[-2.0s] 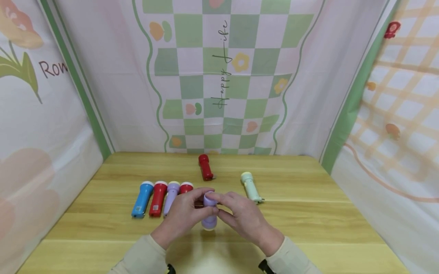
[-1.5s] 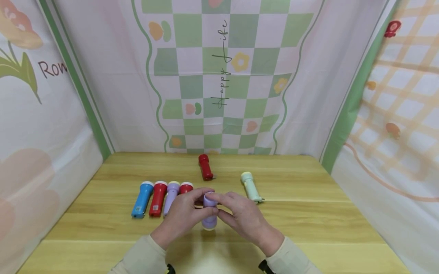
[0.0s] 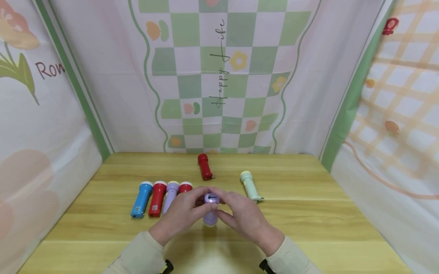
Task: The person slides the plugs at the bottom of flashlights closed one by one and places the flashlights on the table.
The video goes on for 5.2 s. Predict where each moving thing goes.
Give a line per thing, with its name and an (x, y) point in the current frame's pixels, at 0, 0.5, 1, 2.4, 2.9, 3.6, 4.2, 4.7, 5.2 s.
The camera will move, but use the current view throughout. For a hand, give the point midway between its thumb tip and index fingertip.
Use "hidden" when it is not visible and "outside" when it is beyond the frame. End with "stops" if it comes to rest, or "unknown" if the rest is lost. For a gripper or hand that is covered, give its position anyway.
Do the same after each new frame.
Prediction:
purple flashlight: (211, 209) (211, 204) (207, 197) (202, 197) (200, 199) (198, 199) stops
left hand: (227, 198) (225, 195) (221, 193) (219, 203) (218, 207) (213, 211) (213, 210) (212, 211) (218, 205)
right hand: (221, 201) (225, 198) (230, 196) (230, 199) unknown

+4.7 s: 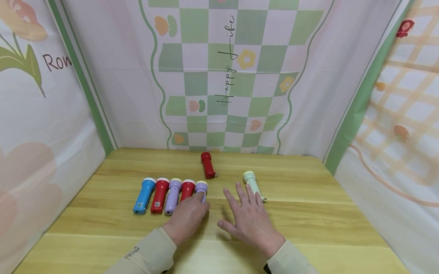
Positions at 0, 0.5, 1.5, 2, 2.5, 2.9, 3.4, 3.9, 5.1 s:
left hand: (214, 210) (220, 205) (220, 185) (220, 181) (222, 180) stops

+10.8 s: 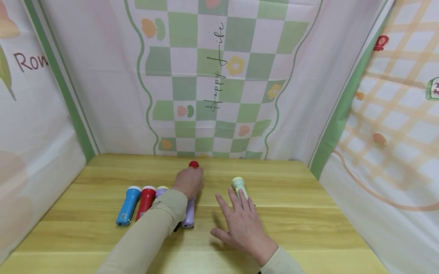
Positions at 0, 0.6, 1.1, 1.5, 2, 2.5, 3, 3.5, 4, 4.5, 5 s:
all-red flashlight: (194, 170) (194, 170) (195, 171) (196, 172) (197, 173) (196, 173) (196, 172) (196, 172) (194, 172) (194, 177) (195, 185)
left hand: (209, 180) (205, 176) (204, 175) (203, 172) (206, 168) (206, 168) (209, 166) (210, 163) (204, 166) (204, 175) (206, 178)

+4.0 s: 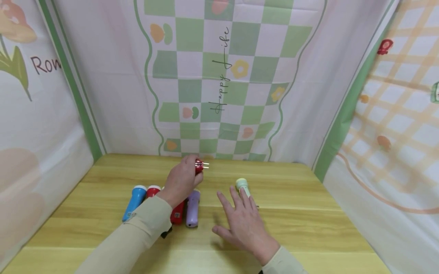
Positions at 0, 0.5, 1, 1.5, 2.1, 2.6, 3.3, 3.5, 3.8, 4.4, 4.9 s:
all-red flashlight: (198, 172) (198, 178) (200, 185) (199, 190) (201, 197) (202, 201) (204, 206) (204, 208) stops
left hand: (208, 166) (208, 175) (210, 179) (214, 183) (217, 188) (219, 191) (220, 197) (221, 199) stops

